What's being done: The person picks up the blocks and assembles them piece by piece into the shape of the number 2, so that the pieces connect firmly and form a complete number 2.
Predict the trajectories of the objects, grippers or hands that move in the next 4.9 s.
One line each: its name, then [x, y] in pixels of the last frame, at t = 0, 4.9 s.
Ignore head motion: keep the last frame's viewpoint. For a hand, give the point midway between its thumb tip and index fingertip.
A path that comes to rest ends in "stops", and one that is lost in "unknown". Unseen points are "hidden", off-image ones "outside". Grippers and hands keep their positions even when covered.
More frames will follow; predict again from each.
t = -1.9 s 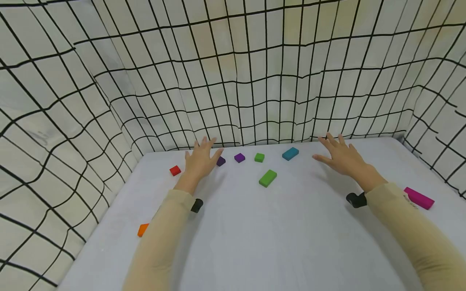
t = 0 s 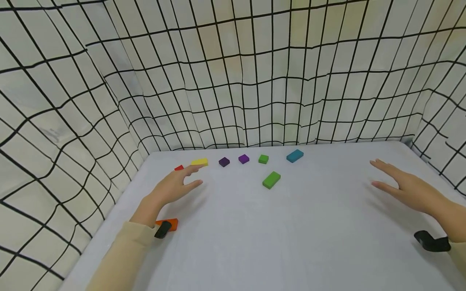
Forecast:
long orange block: [167, 225] [189, 206]
left hand: [193, 174] [180, 207]

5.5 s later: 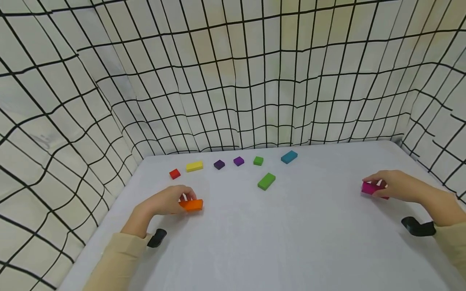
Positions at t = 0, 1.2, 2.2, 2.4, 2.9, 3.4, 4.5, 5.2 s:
long orange block: [191, 205] [206, 203] [215, 207] [219, 208] [228, 211] [240, 216] [255, 224] [256, 226]
magenta block: [375, 190] [346, 192] [326, 202] [323, 201] [317, 205] [314, 210] [298, 220] [292, 221]
left hand: [183, 207] [198, 204] [208, 207] [212, 208] [222, 210] [232, 217] [248, 223] [250, 226]
right hand: [359, 189] [329, 193] [309, 205] [307, 202] [303, 206] [298, 211] [284, 222] [276, 224]

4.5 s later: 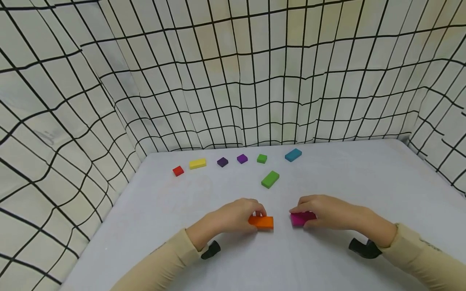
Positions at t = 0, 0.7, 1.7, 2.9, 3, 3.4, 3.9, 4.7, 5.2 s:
magenta block: [303, 219] [296, 220] [293, 222] stops
left hand: [252, 222] [254, 225] [257, 225] [248, 224] [248, 224] [249, 224] [250, 224] [251, 222] [245, 194]
right hand: [288, 221] [280, 223] [277, 223] [286, 225] [285, 225] [286, 225] [285, 225] [285, 226] [278, 220]

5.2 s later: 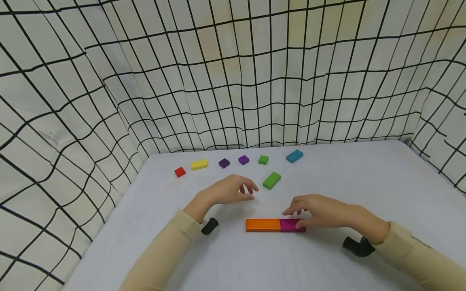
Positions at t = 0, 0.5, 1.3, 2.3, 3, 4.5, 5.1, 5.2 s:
long green block: [272, 180] [272, 180] [272, 180] [273, 181] [271, 182] [260, 189] [254, 196] [253, 199]
left hand: [247, 195] [248, 176] [260, 173] [263, 180] [262, 182] [250, 189] [245, 196] [245, 198]

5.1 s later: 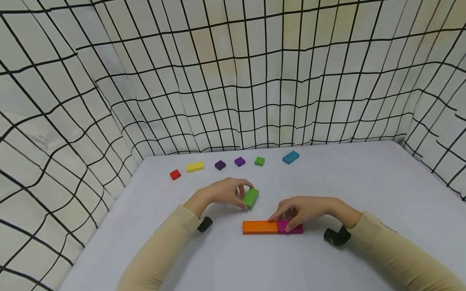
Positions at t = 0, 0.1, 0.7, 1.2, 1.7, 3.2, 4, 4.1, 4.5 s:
long green block: [250, 198] [250, 201] [252, 204] [254, 206] [253, 208] stops
left hand: [241, 198] [241, 200] [243, 205] [245, 207] [244, 204] [244, 207] stops

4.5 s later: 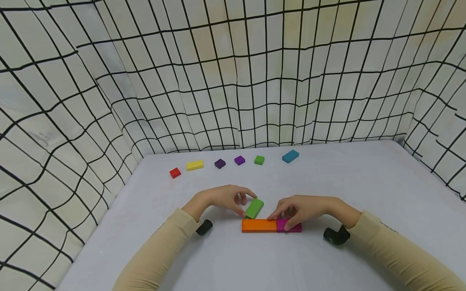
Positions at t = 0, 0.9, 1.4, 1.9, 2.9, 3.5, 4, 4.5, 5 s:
right hand: [268, 224] [268, 224] [269, 215] [274, 189] [281, 159] stops

